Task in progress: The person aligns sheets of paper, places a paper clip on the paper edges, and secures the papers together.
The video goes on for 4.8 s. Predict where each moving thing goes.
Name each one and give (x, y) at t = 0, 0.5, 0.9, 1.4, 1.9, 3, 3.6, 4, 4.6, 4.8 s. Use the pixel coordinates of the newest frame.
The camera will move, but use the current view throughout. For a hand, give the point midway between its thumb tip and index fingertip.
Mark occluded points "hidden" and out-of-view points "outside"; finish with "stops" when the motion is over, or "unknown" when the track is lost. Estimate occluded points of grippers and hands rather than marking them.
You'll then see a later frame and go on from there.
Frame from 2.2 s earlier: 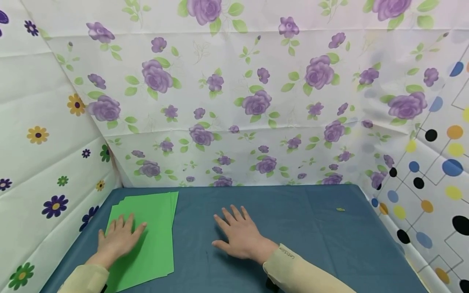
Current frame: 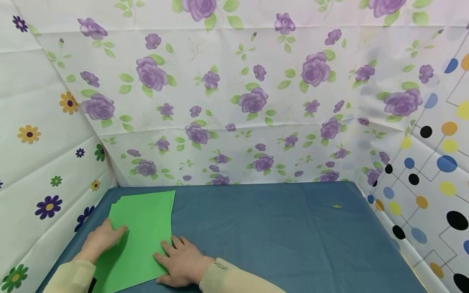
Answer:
stack of green paper sheets: (138, 238) (144, 237) (151, 237) (171, 236) (173, 236) (204, 238) (236, 238) (243, 238) stops

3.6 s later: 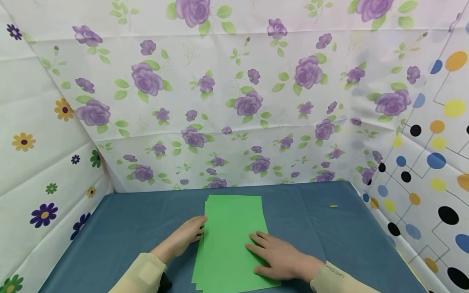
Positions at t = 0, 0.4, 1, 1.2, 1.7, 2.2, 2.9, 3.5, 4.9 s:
left hand: (205, 214) (211, 214) (199, 215) (195, 219) (191, 226) (194, 230) (198, 230) (197, 230) (214, 234)
right hand: (247, 254) (254, 254) (272, 217) (280, 219) (286, 226) (283, 227) unknown

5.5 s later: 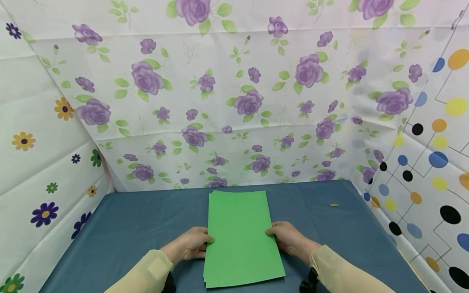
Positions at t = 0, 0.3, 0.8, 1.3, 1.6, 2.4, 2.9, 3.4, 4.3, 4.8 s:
stack of green paper sheets: (240, 236) (240, 234) (240, 231) (241, 220) (241, 211) (238, 187) (239, 184) (239, 184) (238, 187) (238, 189)
left hand: (214, 236) (214, 232) (213, 226) (213, 218) (212, 212) (209, 193) (209, 194) (210, 192) (208, 195) (209, 196)
right hand: (261, 228) (261, 227) (261, 224) (263, 215) (263, 208) (261, 191) (263, 189) (262, 190) (261, 194) (260, 196)

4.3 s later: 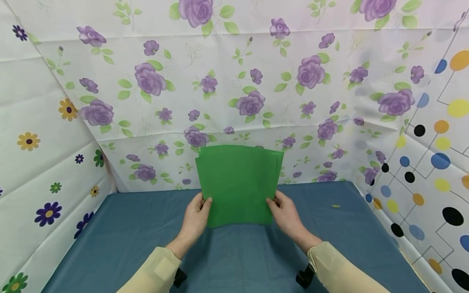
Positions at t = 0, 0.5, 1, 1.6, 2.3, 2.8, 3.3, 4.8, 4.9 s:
left hand: (210, 195) (211, 197) (211, 200) (211, 202) (209, 190) (208, 177) (210, 179) (213, 182) (213, 182)
right hand: (262, 195) (262, 196) (262, 197) (262, 197) (263, 190) (264, 179) (264, 179) (222, 162) (214, 164)

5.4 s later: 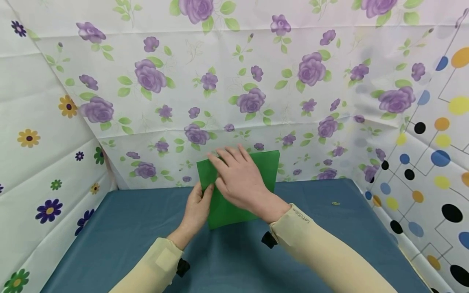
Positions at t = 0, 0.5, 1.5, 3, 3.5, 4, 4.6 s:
stack of green paper sheets: (238, 193) (239, 190) (241, 193) (245, 224) (244, 226) (244, 228) (245, 230)
left hand: (213, 179) (213, 181) (215, 185) (220, 204) (220, 208) stops
right hand: (213, 162) (264, 152) (263, 179) (264, 203) (263, 206) stops

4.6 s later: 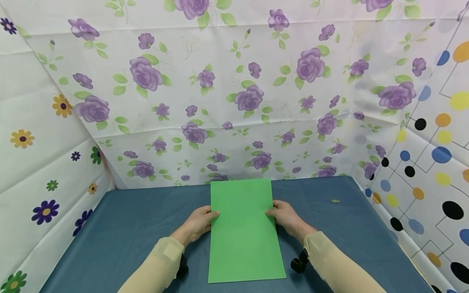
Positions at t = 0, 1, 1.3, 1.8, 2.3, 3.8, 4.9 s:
right hand: (262, 206) (264, 208) (269, 204) (280, 200) (294, 197) (323, 206) (304, 203)

